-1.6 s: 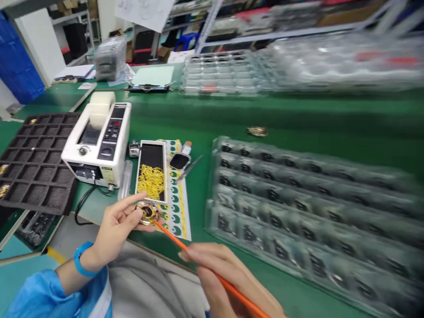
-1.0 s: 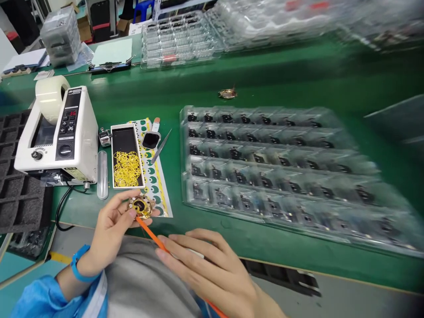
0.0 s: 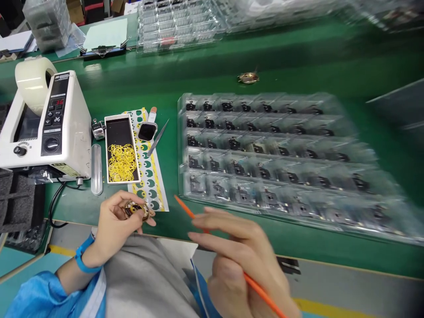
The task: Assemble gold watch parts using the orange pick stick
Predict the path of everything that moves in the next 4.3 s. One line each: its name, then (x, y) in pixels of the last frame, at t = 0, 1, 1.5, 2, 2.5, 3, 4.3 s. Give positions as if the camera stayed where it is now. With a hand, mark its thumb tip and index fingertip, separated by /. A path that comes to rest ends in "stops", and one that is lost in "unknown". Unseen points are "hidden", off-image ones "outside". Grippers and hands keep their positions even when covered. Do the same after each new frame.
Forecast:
orange pick stick: (162, 242) (155, 213) (148, 166) (215, 99) (203, 247) (245, 292) (197, 203)
gold watch case: (134, 210) (127, 194) (126, 204) (127, 202) (155, 206) (170, 240) (154, 206)
yellow rubber band: (134, 208) (128, 193) hidden hidden hidden hidden hidden
left hand: (151, 209)/(142, 204) (133, 207)/(132, 180) (131, 212)/(130, 195) (125, 206)/(130, 190) (158, 206)/(156, 229) (170, 239)/(161, 259) (149, 218)/(158, 189)

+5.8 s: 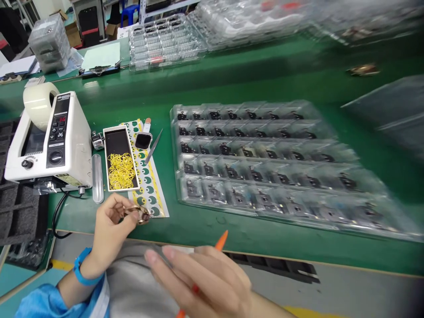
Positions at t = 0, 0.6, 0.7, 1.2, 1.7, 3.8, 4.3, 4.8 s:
orange pick stick: (202, 277) (183, 238) (184, 239) (178, 238) (180, 244) hidden hidden (223, 248)
gold watch case: (136, 215) (143, 218) (143, 220) (142, 220) (143, 214) hidden hidden (183, 244)
piece of clear tape: hidden hidden hidden hidden hidden (46, 193) (46, 193) (134, 251)
left hand: (141, 209)/(130, 214) (148, 220)/(148, 210) (148, 221)/(150, 213) (146, 222)/(148, 214) (150, 213)/(138, 214) (51, 191)/(55, 205) (43, 192)/(59, 199) (120, 234)/(117, 253)
right hand: (156, 237)/(142, 247) (157, 224)/(149, 219) (157, 224)/(149, 221) (154, 220)/(149, 218) (155, 221)/(155, 224) unknown

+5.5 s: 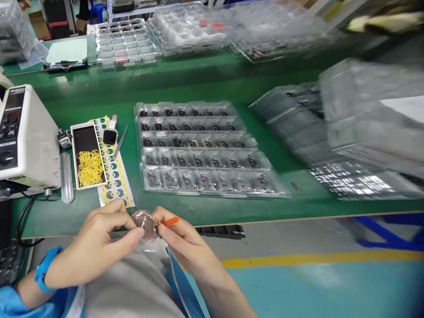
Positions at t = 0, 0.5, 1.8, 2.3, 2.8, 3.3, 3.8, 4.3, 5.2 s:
orange pick stick: (170, 222) (167, 222) hidden hidden (160, 223) (155, 243) (184, 212) (183, 194) (146, 220)
gold watch case: (145, 225) (145, 224) hidden hidden (174, 82) stops
gold watch case: hidden hidden hidden outside (66, 200) (106, 186) (124, 198) (128, 202) (114, 203)
yellow rubber band: hidden hidden hidden hidden (103, 192) (118, 199) (130, 215) (127, 211) hidden
left hand: (140, 228)/(136, 247) (135, 224)/(131, 242) outside outside (104, 192)/(105, 174) (116, 199)/(122, 180) (130, 208)/(140, 195) (142, 217)/(139, 203) (127, 223)/(137, 196)

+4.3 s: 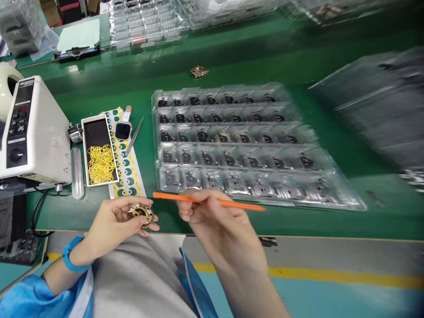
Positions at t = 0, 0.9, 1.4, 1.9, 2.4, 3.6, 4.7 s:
orange pick stick: (209, 201) (160, 225) (114, 171) (208, 136) (161, 233) (173, 215) (145, 214)
gold watch case: (140, 216) (138, 215) (97, 202) (101, 209) (128, 201) (131, 214) (123, 207)
left hand: (156, 221)/(153, 205) (137, 224)/(150, 197) (101, 209)/(99, 193) (103, 212)/(107, 202) (129, 201)/(129, 219) (126, 227)/(133, 200) (128, 209)/(131, 206)
right hand: (207, 199)/(190, 200) (145, 208)/(140, 211) (117, 170)/(117, 182) (218, 126)/(203, 132) (143, 220)/(130, 209) (135, 212)/(136, 224) (131, 204)/(130, 214)

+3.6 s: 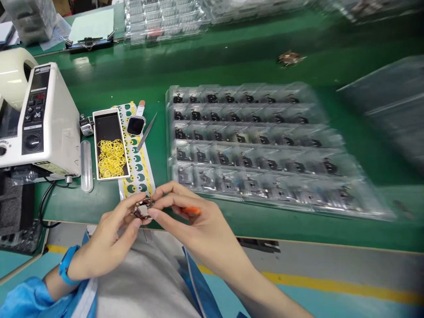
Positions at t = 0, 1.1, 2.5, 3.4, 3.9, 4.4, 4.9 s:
orange pick stick: (191, 211) (158, 210) (163, 236) (161, 225) (173, 221) (186, 217) (193, 219)
gold watch case: (144, 208) (134, 201) (129, 213) (130, 215) (140, 218) (151, 220) (162, 222)
piece of clear tape: (24, 178) (24, 178) (24, 178) (24, 178) (21, 184) (88, 226) (166, 232)
left hand: (138, 221)/(147, 194) (140, 204)/(143, 201) (133, 214)/(136, 204) (122, 212)/(135, 200) (21, 187)/(46, 187) (81, 208)/(82, 227) (156, 222)/(155, 240)
right hand: (149, 206)/(149, 219) (144, 198)/(142, 208) (141, 214)/(134, 216) (130, 214)/(141, 233) unknown

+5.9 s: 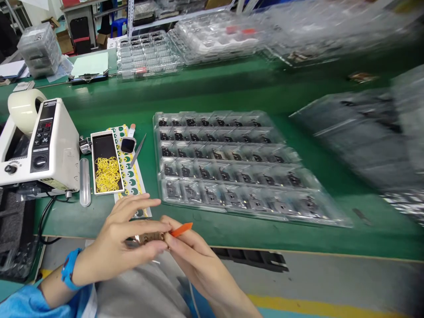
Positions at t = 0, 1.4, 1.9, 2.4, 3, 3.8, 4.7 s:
orange pick stick: (180, 230) hidden hidden (255, 200) (201, 248) (187, 253) (169, 239)
gold watch case: (151, 238) hidden (154, 105) stops
gold watch case: outside outside outside (45, 224) (122, 201) (133, 204) (127, 215)
yellow rubber band: hidden hidden hidden hidden (129, 203) (134, 209) (127, 214)
left hand: (161, 243)/(169, 231) (61, 220)/(63, 213) outside (38, 218)/(33, 224) (124, 204)/(128, 188) (137, 210)/(136, 190) (143, 216)/(138, 210)

